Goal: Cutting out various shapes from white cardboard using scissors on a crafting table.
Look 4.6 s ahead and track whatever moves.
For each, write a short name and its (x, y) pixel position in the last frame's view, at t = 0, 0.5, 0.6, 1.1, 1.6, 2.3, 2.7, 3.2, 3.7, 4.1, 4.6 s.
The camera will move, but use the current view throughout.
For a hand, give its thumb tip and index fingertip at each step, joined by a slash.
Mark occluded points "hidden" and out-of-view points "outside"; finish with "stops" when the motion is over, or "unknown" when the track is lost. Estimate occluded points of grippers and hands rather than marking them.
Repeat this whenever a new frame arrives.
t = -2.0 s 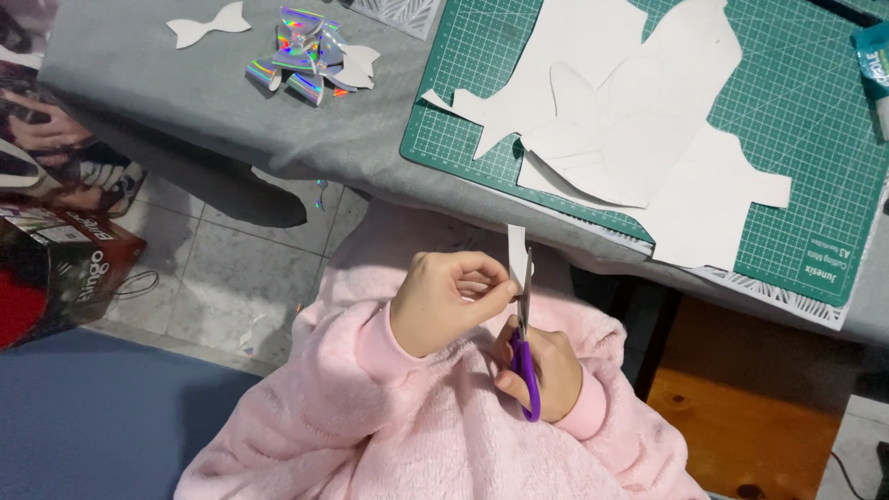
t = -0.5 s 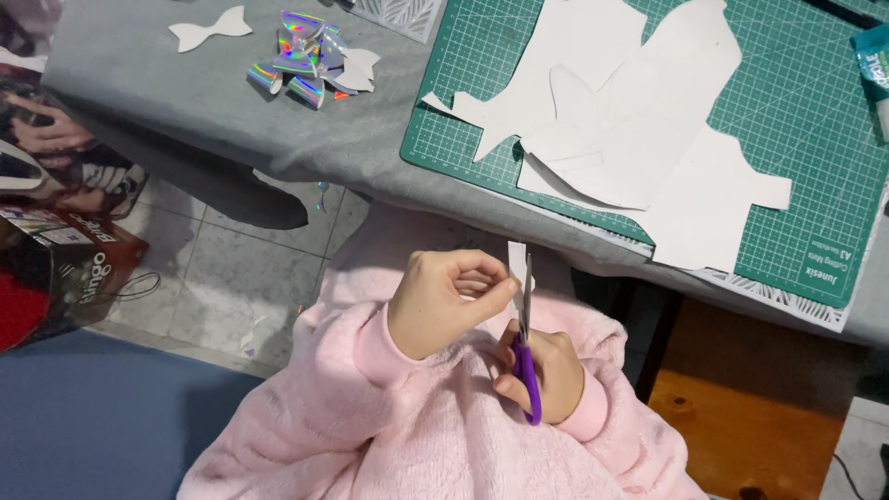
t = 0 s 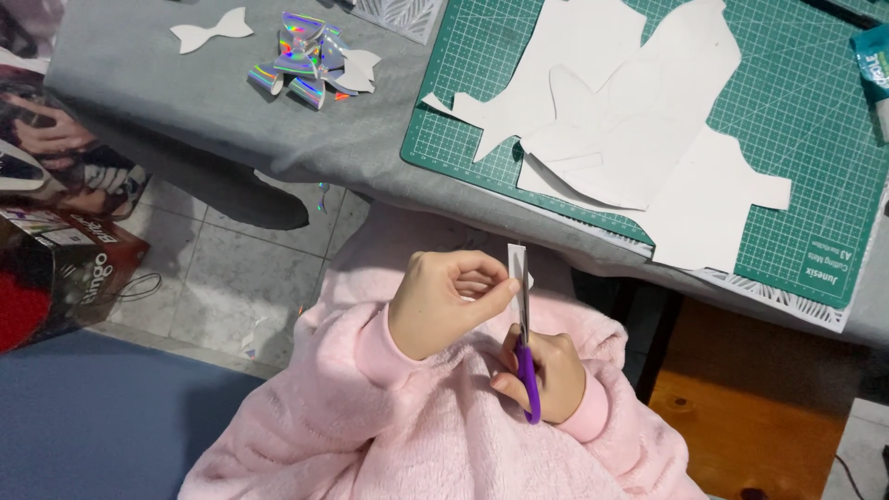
purple-handled scissors: (525, 343) (524, 343) (526, 343) (527, 343) (524, 343) (527, 340) (528, 337) (543, 330) (556, 329) (563, 325) (579, 321)
small white cardboard strip: (517, 274) (517, 281) (519, 288) (519, 289) (515, 293) (517, 304) (520, 311) (507, 287) (513, 164) (519, 61) outside
left hand: (514, 285)/(505, 282) (510, 279)/(504, 275) (513, 283)/(507, 277) (515, 284)/(509, 278) (508, 271)/(505, 266) (514, 283)/(510, 277) (519, 289)/(513, 284) (504, 272)/(502, 265) outside outside outside
right hand: (489, 384)/(517, 367) (490, 388)/(514, 370) (493, 389)/(513, 364) (490, 384)/(518, 367) (489, 385)/(513, 369) (490, 378)/(515, 364) (493, 378)/(513, 357) (510, 370)/(523, 368) (524, 370)/(534, 364) (531, 359)/(539, 354) (547, 354)/(552, 353)

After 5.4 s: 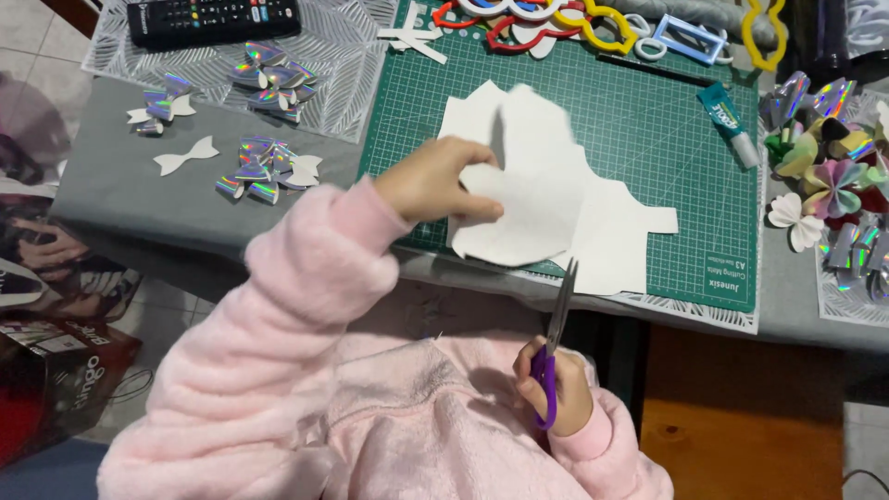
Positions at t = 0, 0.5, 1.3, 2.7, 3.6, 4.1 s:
purple-handled scissors: (550, 350) (581, 315) (594, 315) (527, 403) (533, 409) (533, 413)
white cardboard piece with traced outlines: (522, 187) (512, 250) (484, 263) (476, 273) (484, 276) (484, 280)
left hand: (495, 219)/(490, 177) (492, 312)/(482, 291) (513, 367)/(523, 344) (518, 364)/(519, 361) (529, 367)/(529, 371) (531, 371)/(524, 385)
right hand: (518, 384)/(524, 382) (533, 332)/(532, 338) (551, 328)/(558, 316) (505, 442)/(510, 428) (512, 447)/(509, 426) (499, 445)/(511, 436)

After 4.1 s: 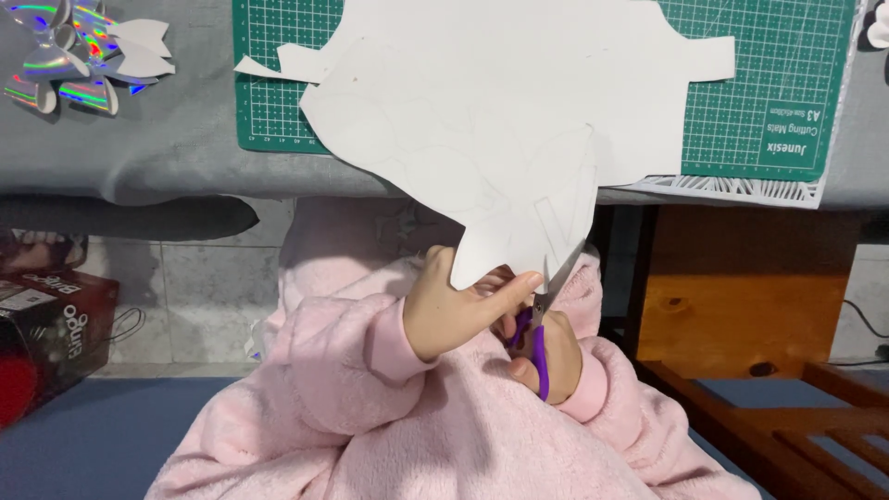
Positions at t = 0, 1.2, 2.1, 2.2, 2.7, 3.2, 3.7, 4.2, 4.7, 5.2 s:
white cardboard piece with traced outlines: (465, 160) (461, 168) (459, 175) (459, 175) (459, 174) (462, 177) (467, 184) (468, 187) (471, 191) (475, 194)
left hand: (536, 280)/(527, 293) (531, 282)/(526, 298) (524, 291)/(516, 292) (522, 294)/(510, 292) (514, 282)/(506, 280) (514, 288)/(503, 288) (514, 301)/(507, 302) (512, 303)/(506, 298) (513, 309)/(507, 300) (516, 314)/(510, 308)
right hand: (498, 362)/(512, 338) (518, 371)/(516, 343) (523, 377)/(525, 354) (522, 375)/(529, 357) (523, 377)/(529, 357) (529, 374)/(540, 362) (540, 381)/(541, 361) (544, 384)/(556, 366) stops

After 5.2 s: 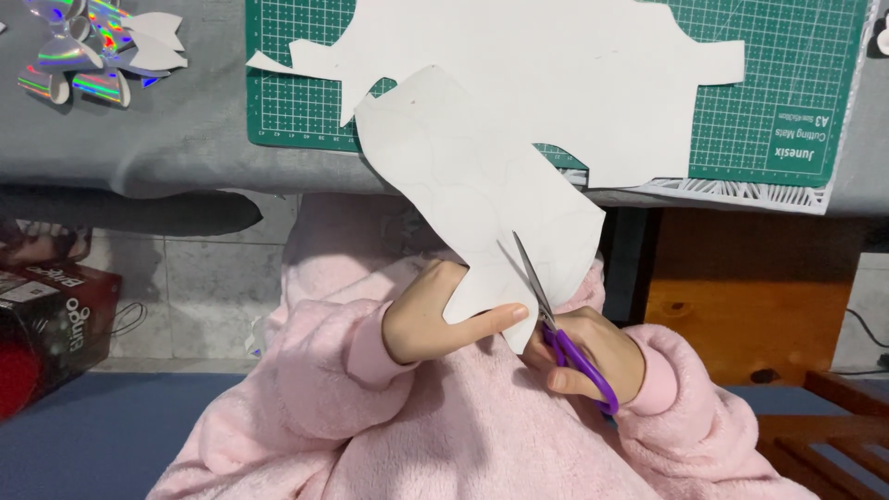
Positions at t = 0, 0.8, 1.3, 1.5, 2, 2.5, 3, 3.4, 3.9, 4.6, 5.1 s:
purple-handled scissors: (551, 326) (551, 321) (554, 325) (553, 324) (551, 323) (550, 317) (549, 303) (548, 302) (555, 284) (550, 279) (548, 278)
white cardboard piece with traced outlines: (479, 199) (479, 202) (485, 211) (479, 213) (481, 215) (474, 222) (482, 235) (492, 235) (487, 268) (493, 276) (495, 281)
left hand: (520, 316)/(514, 311) (507, 280)/(513, 275) (513, 289)/(510, 294) (513, 291)/(506, 295) (511, 280)/(510, 271) (514, 276)/(515, 264) (516, 281)/(523, 272) (497, 229)/(462, 108) (513, 244)/(497, 219) (506, 255)/(470, 242) (505, 261)/(484, 241)
right hand: (549, 386)/(565, 370) (542, 369)/(551, 358) (535, 367)/(523, 345) (535, 365)/(523, 345) (523, 357)/(510, 333) (518, 351)/(507, 328) (510, 330)/(510, 288) (524, 333)/(519, 333) (535, 318)/(518, 312) (522, 347)/(530, 325) (552, 308)/(547, 299)

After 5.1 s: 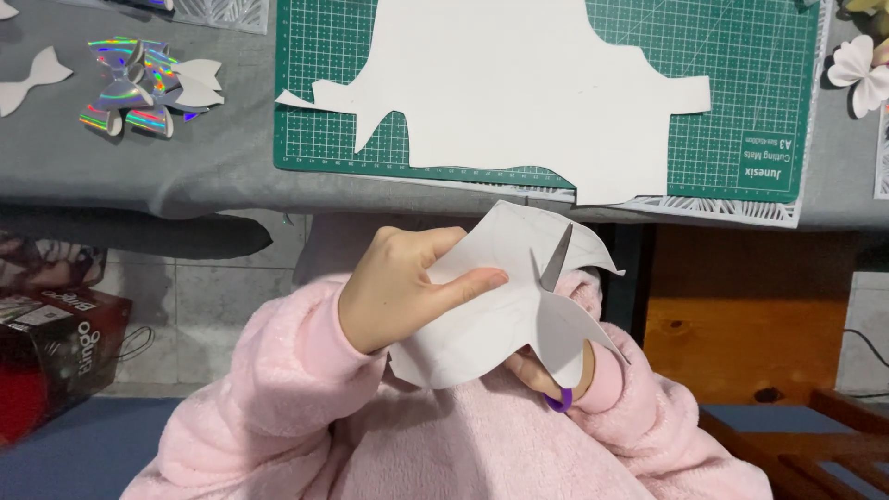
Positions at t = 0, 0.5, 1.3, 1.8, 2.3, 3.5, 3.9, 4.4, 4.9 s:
white cardboard piece with traced outlines: (490, 299) (492, 300) (496, 305) (497, 305) (490, 307) (481, 319) (480, 323) (478, 329) (476, 336)
right hand: (548, 329)/(543, 321) (560, 320)/(555, 310) (549, 317)/(545, 301) (542, 318)/(539, 299) (536, 318)/(532, 295) (507, 320)/(500, 291) (509, 333)/(494, 281) (507, 348)/(489, 294) (510, 326)/(500, 291)

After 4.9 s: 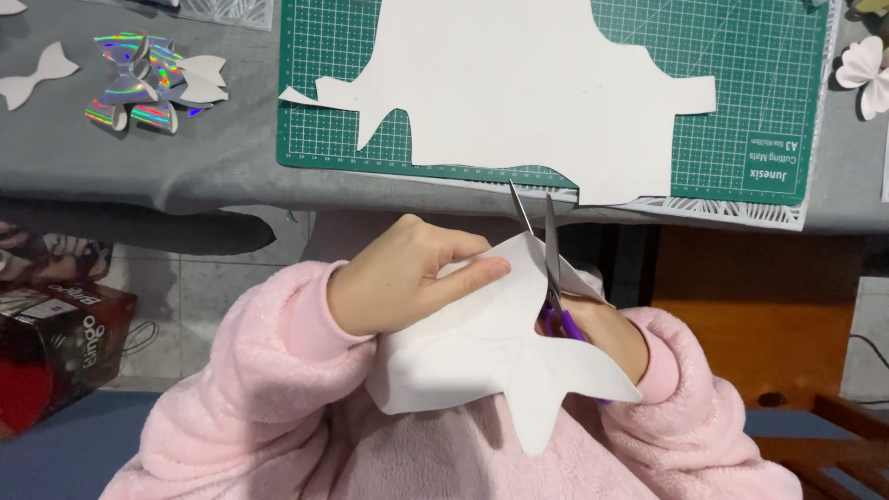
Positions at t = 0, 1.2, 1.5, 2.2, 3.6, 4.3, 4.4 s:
purple-handled scissors: (554, 296) (562, 299) (561, 294) (571, 212) (658, 217) (607, 232) (595, 229)
white cardboard piece with traced outlines: (481, 337) (470, 351) (472, 350) (487, 285) (496, 219) (478, 202) (471, 192)
curved white cardboard offcut: hidden (570, 282) hidden hidden (568, 92) stops
left hand: (499, 268)/(489, 277) (503, 281)/(490, 286) (509, 283)/(495, 285) (524, 209)/(499, 220) (532, 165)/(545, 88) (539, 309)/(527, 264) (547, 293)/(535, 254)
right hand: (515, 327)/(504, 292) (551, 354)/(569, 344) (547, 347)/(540, 334) (531, 281)/(523, 269) (588, 246)/(588, 254) (554, 262)/(556, 267) (545, 263)/(552, 265)

